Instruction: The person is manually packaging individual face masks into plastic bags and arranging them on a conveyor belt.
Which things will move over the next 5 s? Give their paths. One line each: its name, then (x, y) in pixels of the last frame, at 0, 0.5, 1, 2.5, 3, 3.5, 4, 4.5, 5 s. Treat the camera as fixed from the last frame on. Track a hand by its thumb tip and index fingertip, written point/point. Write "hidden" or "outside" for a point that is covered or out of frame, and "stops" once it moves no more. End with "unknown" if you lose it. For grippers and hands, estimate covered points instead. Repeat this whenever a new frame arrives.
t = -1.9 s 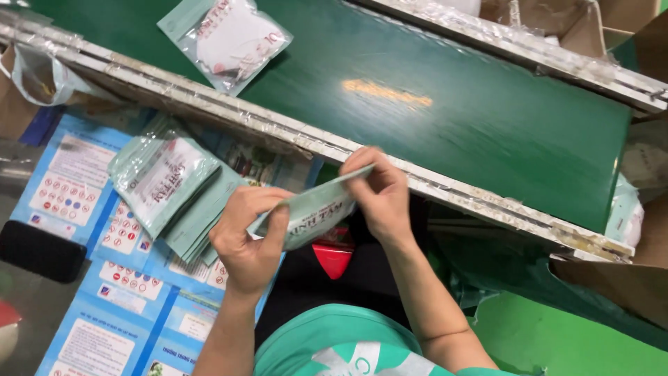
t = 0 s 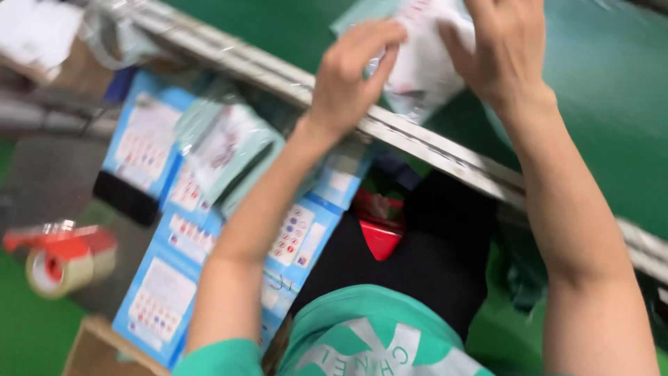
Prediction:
mint-green pouch of masks: hidden (445, 91) (613, 75) (636, 111) stops
bunch of white face masks: hidden hidden outside (421, 74) (421, 48) (416, 45) (408, 56) (242, 188) (270, 179)
mint-green printed plastic pouch: (221, 148) (221, 148) (221, 148) (221, 148) (221, 148) (221, 148) (221, 148) (194, 160) (214, 158)

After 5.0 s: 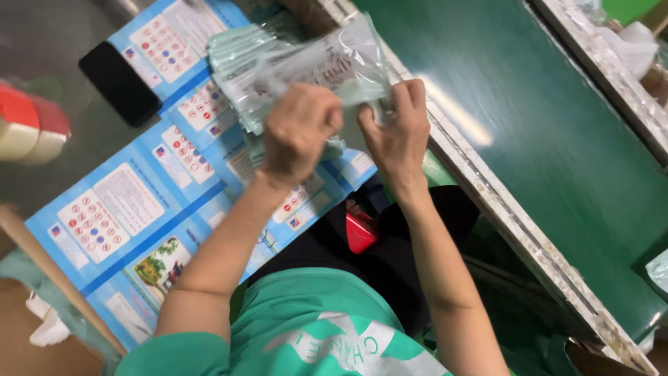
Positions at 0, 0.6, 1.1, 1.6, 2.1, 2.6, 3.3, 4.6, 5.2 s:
bunch of white face masks: (353, 120) (405, 132) (388, 96) (395, 179) (393, 199) (382, 209) (613, 222) (613, 222) hidden
mint-green printed plastic pouch: (313, 75) (381, 68) (396, 92) (413, 174) (403, 192) (387, 202) (610, 219) (610, 219) hidden
stack of empty mint-green pouches: (250, 78) (250, 78) (250, 78) (250, 78) (250, 78) (250, 78) (250, 78) (282, 100) (301, 97)
mint-green pouch of masks: hidden hidden hidden hidden hidden hidden hidden (415, 10) (511, 87)
mint-green printed plastic pouch: hidden (267, 81) (267, 81) (267, 81) (267, 81) (267, 81) (267, 81) (276, 87) (291, 82)
left hand: (336, 104)/(336, 104) (400, 131)/(394, 113) (424, 209)/(415, 213) (401, 171)/(406, 163) (385, 167)/(376, 169) (402, 189)/(400, 186) (254, 104)/(224, 64) (247, 114)/(234, 93) (346, 72)/(332, 11)
right hand: (365, 110)/(383, 102) (444, 114)/(492, 93) (446, 154)/(442, 139) (484, 191)/(519, 172) (493, 188)/(494, 192) (437, 200)/(440, 194) (387, 148)/(391, 127) (310, 95)/(326, 69) (434, 85)/(440, 45)

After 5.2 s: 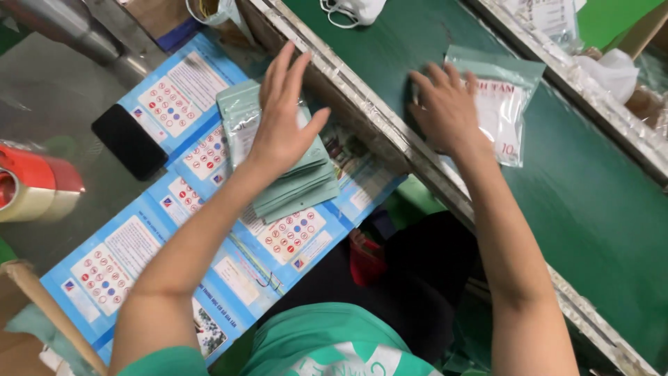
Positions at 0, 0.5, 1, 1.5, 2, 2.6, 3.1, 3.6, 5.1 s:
mint-green pouch of masks: (491, 107) (628, 225) (625, 246) (625, 246) (625, 246) (625, 246) (625, 246) (625, 246) hidden
bunch of white face masks: (355, 9) (428, 56) (510, 107) (498, 100) (499, 103) (490, 97) (475, 86) (399, 122) (373, 158)
mint-green printed plastic pouch: (256, 127) (256, 127) (256, 127) (256, 127) (256, 127) (256, 127) (256, 127) (252, 122) (425, 111)
right hand: (414, 109)/(416, 69) (554, 170)/(571, 155) (481, 121)/(495, 96) (462, 129)/(542, 50) (467, 127)/(567, 57) (456, 130)/(533, 62) (509, 94)/(516, 73) (421, 116)/(418, 101) (382, 191)/(377, 169)

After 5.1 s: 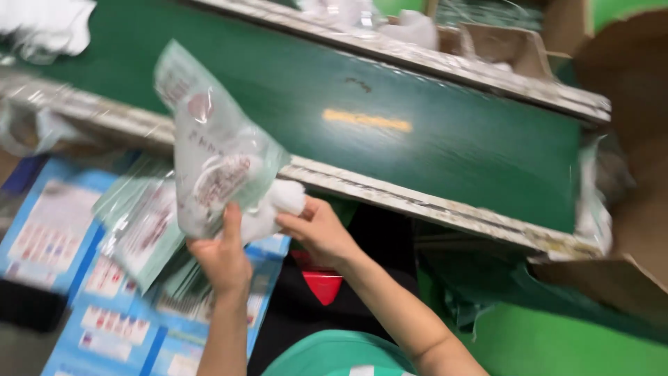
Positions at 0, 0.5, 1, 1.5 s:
bunch of white face masks: (245, 193) (264, 204) (297, 233) (333, 265)
mint-green printed plastic pouch: (214, 146) (237, 208) (285, 232) (323, 255)
left hand: (236, 206)/(215, 189) (294, 256)/(293, 238) (239, 249)/(245, 230) unknown
right hand: (279, 214)/(270, 197) (321, 204)/(313, 181) (321, 253)/(327, 238) (359, 208)/(358, 209)

